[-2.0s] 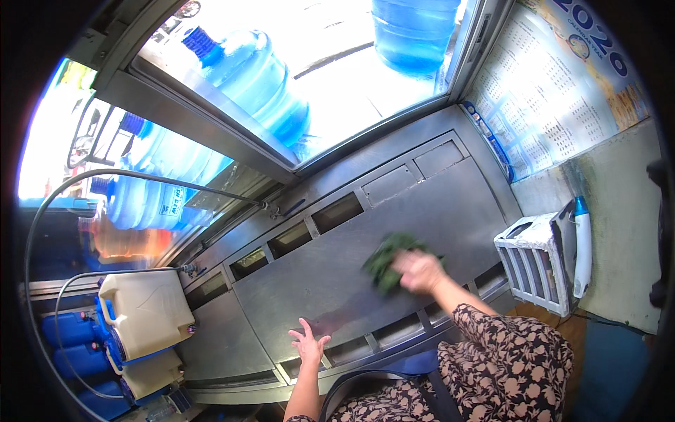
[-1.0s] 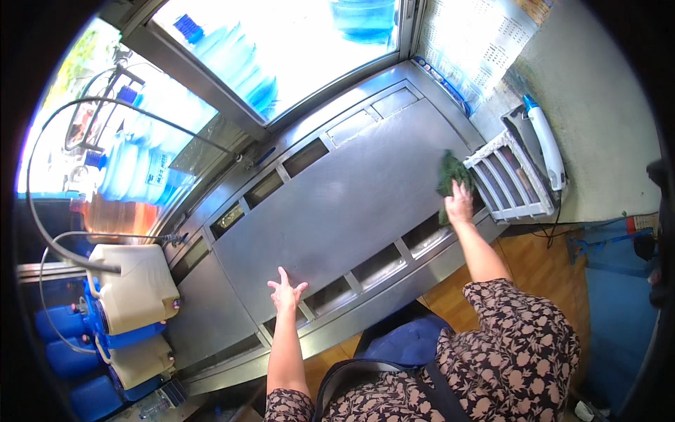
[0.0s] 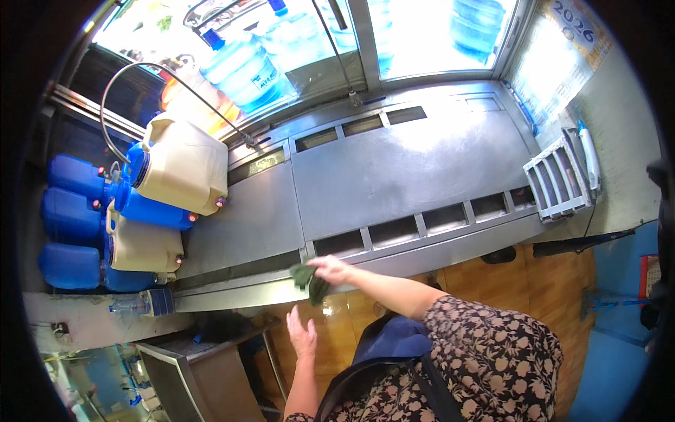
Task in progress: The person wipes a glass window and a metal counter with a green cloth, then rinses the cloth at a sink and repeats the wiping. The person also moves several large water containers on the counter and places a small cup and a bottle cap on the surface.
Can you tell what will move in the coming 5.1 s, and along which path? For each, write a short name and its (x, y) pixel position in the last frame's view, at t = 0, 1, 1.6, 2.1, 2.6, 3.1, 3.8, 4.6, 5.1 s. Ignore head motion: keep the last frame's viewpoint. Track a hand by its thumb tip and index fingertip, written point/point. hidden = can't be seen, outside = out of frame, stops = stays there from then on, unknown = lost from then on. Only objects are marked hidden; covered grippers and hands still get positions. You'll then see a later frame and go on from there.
green cloth: (309, 281) (305, 231) (516, 206) (587, 153) (601, 165) (564, 131) (628, 212) (647, 216) (637, 189)
white heat gun with blue tip: (590, 155) (590, 155) (590, 155) (590, 155) (578, 148) (567, 156) (584, 158) stops
left hand: (310, 323)/(295, 308) (342, 333)/(327, 320) (383, 278)/(378, 276) (563, 187)/(561, 182) (582, 158)/(572, 159) (570, 177)/(554, 162) (594, 175)/(575, 168) (595, 172)/(575, 159) (590, 169)/(573, 160)
right hand: (315, 275)/(306, 267) (326, 249)/(315, 236) (533, 183)/(526, 189) (582, 159)/(586, 153) (609, 164)/(602, 158) (560, 136)/(560, 128) (642, 208)/(636, 200) unknown

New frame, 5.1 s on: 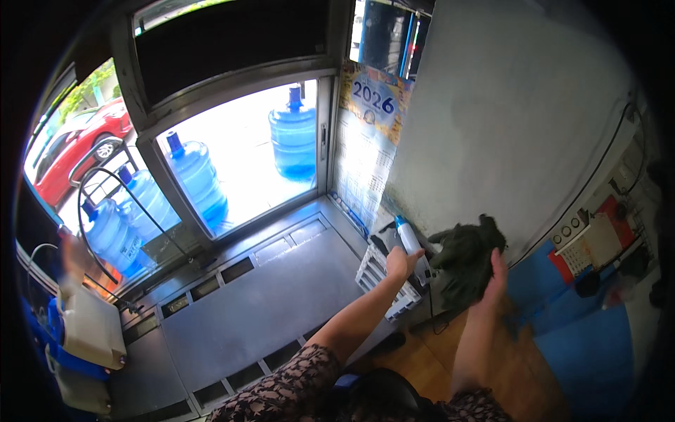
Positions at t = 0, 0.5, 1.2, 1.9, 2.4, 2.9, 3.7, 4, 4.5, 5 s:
green cloth: (466, 262) (407, 104) (364, 46) (370, 10) outside outside (431, 89) (418, 80) (363, 56) (219, 91)
left hand: (422, 254)/(402, 253) (277, 333)/(259, 320) (275, 346)/(252, 331) (275, 349)/(252, 336) (276, 348)/(255, 336) (274, 346)/(251, 331) (274, 344)/(255, 336) (276, 348)/(252, 331) (279, 349)/(253, 332) unknown
right hand: (500, 253)/(488, 237) (416, 74)/(424, 66) (375, 53)/(370, 52) (371, 26)/(366, 16) outside (378, 20)/(372, 10) (417, 76)/(421, 67) (407, 70)/(409, 72) (354, 50)/(354, 50) (200, 89)/(199, 84)

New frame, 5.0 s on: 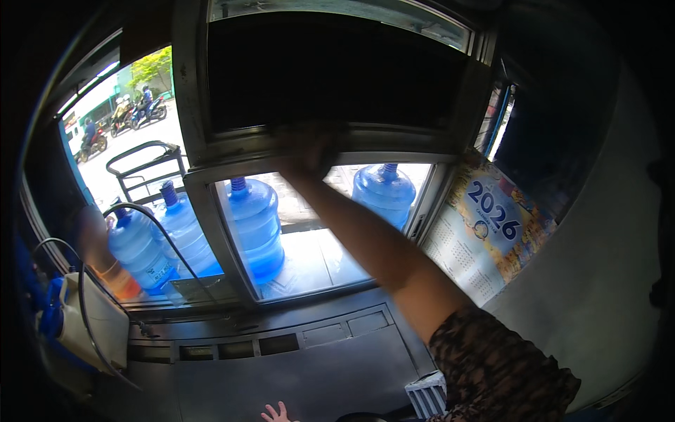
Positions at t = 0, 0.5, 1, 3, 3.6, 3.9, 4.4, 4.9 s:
green cloth: (313, 142) (374, 140) (313, 161) (250, 285) (412, 315) (347, 378) outside outside
right hand: (289, 132)/(288, 122) (369, 139)/(369, 129) (298, 160)/(296, 144) (238, 291)/(230, 286) (398, 322)/(397, 310) (342, 398)/(334, 392) outside outside

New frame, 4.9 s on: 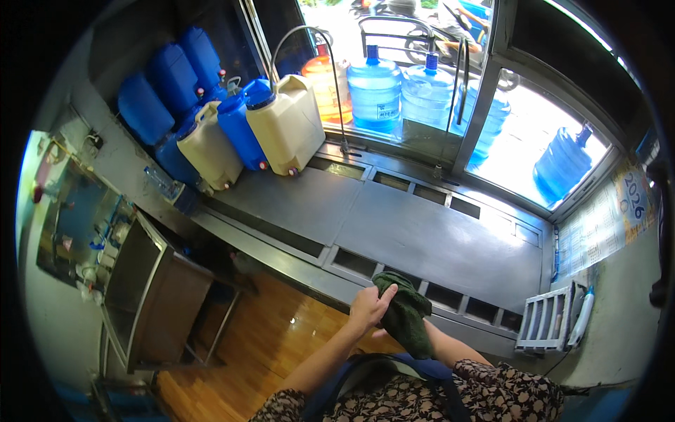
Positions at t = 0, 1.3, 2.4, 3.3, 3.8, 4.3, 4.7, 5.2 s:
green cloth: (405, 311) (448, 168) (363, 164) (370, 167) (323, 154) (300, 220) (308, 250) (199, 245)
left hand: (394, 287)/(381, 301) (322, 252)/(325, 231) (343, 220)/(346, 212) (307, 228)/(308, 224) (306, 236)/(307, 232) (305, 237)/(306, 231) (260, 267)/(262, 261) (171, 340)/(171, 336)
right hand: (402, 290)/(383, 293) (444, 165)/(455, 170) (361, 178)/(361, 169) (351, 176)/(355, 166) (325, 158)/(324, 150) (297, 237)/(293, 234) (313, 257)/(311, 252) (207, 230)/(204, 232)

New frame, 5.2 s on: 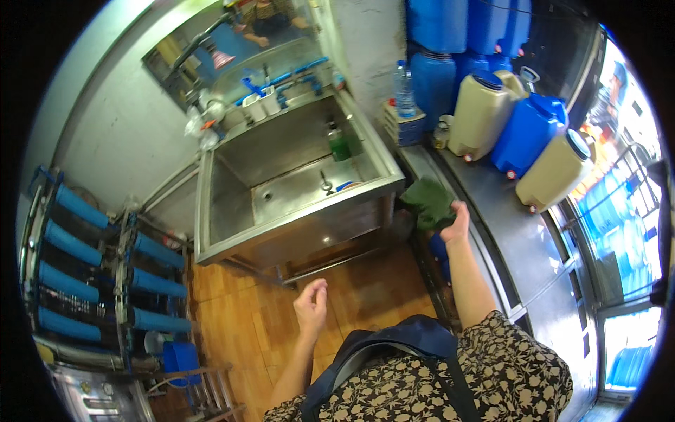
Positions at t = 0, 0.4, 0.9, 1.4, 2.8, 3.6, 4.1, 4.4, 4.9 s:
green cloth: (428, 204) (338, 151) (277, 163) (274, 140) (265, 146) (249, 159) (263, 144) (290, 149) (271, 157)
left hand: (322, 288)/(323, 282) (258, 243)/(256, 237) (245, 174)/(244, 170) (220, 146)/(217, 135) (253, 141)/(253, 140) (237, 142)/(234, 140) (285, 158)/(257, 144) (283, 166)/(279, 161) (256, 153)/(271, 153)
right hand: (454, 201)/(445, 197) (344, 133)/(341, 127) (273, 151)/(271, 151) (261, 113)/(263, 116) (251, 126)/(256, 125) (264, 138)/(266, 135) (259, 129)/(254, 127) (293, 132)/(291, 128) (272, 143)/(274, 145)

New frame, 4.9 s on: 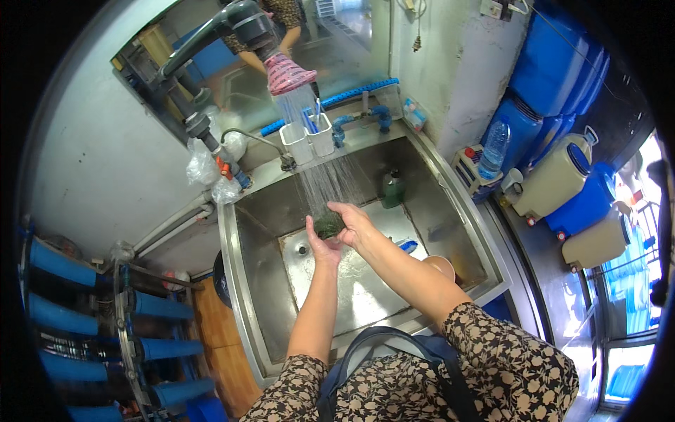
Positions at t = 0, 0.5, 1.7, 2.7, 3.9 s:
left hand: (305, 218)/(324, 214) (336, 209)/(325, 212) (356, 261)/(365, 251) (219, 160)/(231, 168) (367, 294)/(376, 287)
right hand: (330, 205)/(330, 205) (341, 184)/(326, 196) (333, 320)/(332, 315) (357, 301)/(355, 302) (336, 316)/(335, 312)

